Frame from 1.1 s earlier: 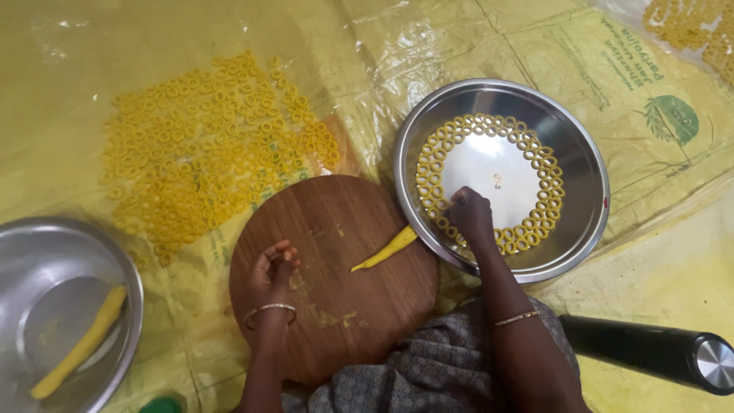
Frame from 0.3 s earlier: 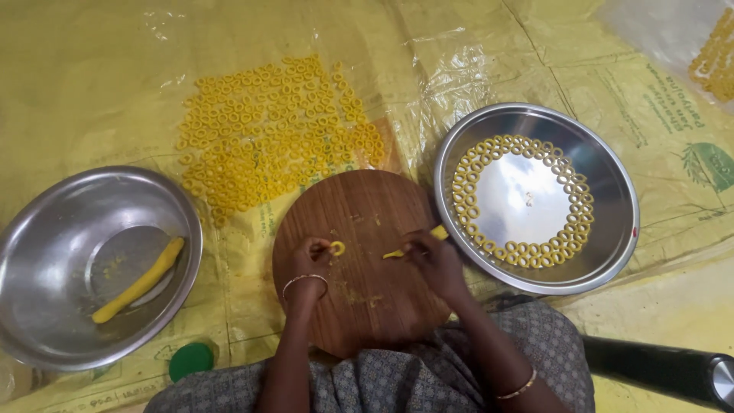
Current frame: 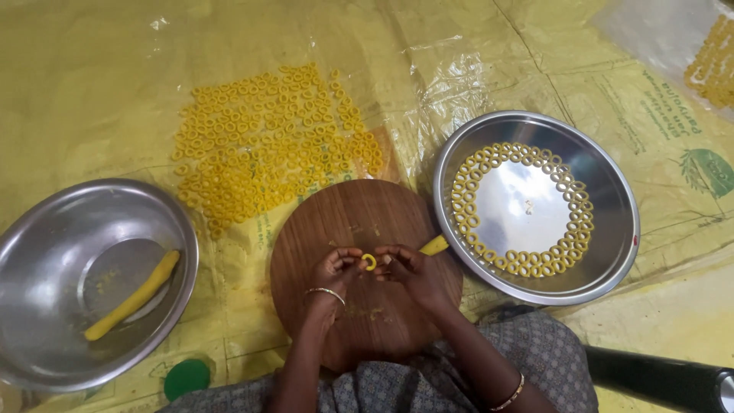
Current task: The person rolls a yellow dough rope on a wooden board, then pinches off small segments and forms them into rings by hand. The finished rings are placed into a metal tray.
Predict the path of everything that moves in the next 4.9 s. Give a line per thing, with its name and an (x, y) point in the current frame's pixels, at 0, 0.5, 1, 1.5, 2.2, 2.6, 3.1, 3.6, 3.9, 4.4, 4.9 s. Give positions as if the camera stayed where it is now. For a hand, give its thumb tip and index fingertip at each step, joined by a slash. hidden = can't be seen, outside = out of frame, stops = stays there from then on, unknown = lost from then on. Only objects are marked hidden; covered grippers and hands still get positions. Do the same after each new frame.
short tapered yellow dough rope: (422, 250) (422, 250) (422, 250) (422, 250) (422, 250) (422, 250) (422, 250) (414, 251) (396, 249) (369, 258) (364, 241)
small yellow dough ring: (368, 262) (374, 264) (438, 228) (488, 232) (488, 229) (487, 228) (487, 226) hidden hidden hidden hidden
left hand: (365, 263)/(359, 252) (367, 261)/(369, 255) (372, 264)/(362, 244) (374, 263)/(370, 251) (376, 262)/(374, 251) (377, 261)/(374, 250) (376, 261)/(373, 250) (369, 259)/(365, 249) (349, 262)/(348, 251) (267, 252)/(285, 247) (264, 243)/(293, 244)
right hand: (388, 258)/(379, 249) (386, 262)/(380, 255) (448, 237)/(445, 227) (493, 230)/(494, 229) (495, 227)/(493, 224) (495, 225)/(490, 222) (494, 225)/(490, 221) (432, 256)/(425, 238) (409, 261)/(401, 245) (354, 299)/(351, 260) (325, 268)/(323, 235)

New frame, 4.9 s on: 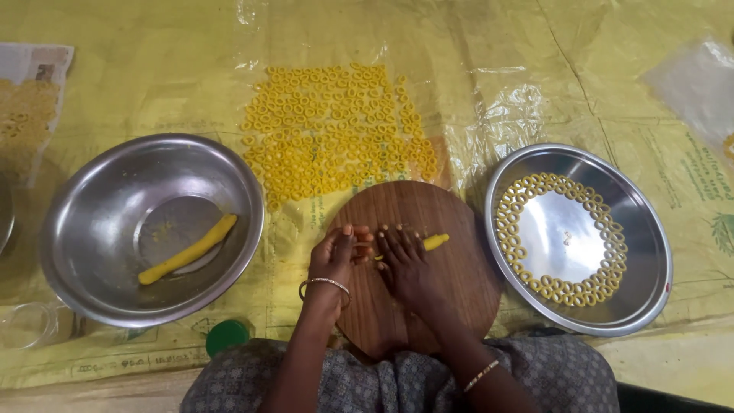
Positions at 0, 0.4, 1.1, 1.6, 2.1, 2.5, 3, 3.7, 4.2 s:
short tapered yellow dough rope: (415, 247) (422, 266) (419, 252) (423, 265) (424, 270) (424, 255) (425, 249) (426, 264) (428, 256)
right hand: (379, 264)/(382, 233) (393, 302)/(396, 269) (388, 278)/(390, 246) (394, 298)/(400, 264) (400, 307)/(404, 272) (399, 278)/(403, 247) (399, 269)/(404, 238) (409, 294)/(412, 263) (410, 278)/(413, 248)

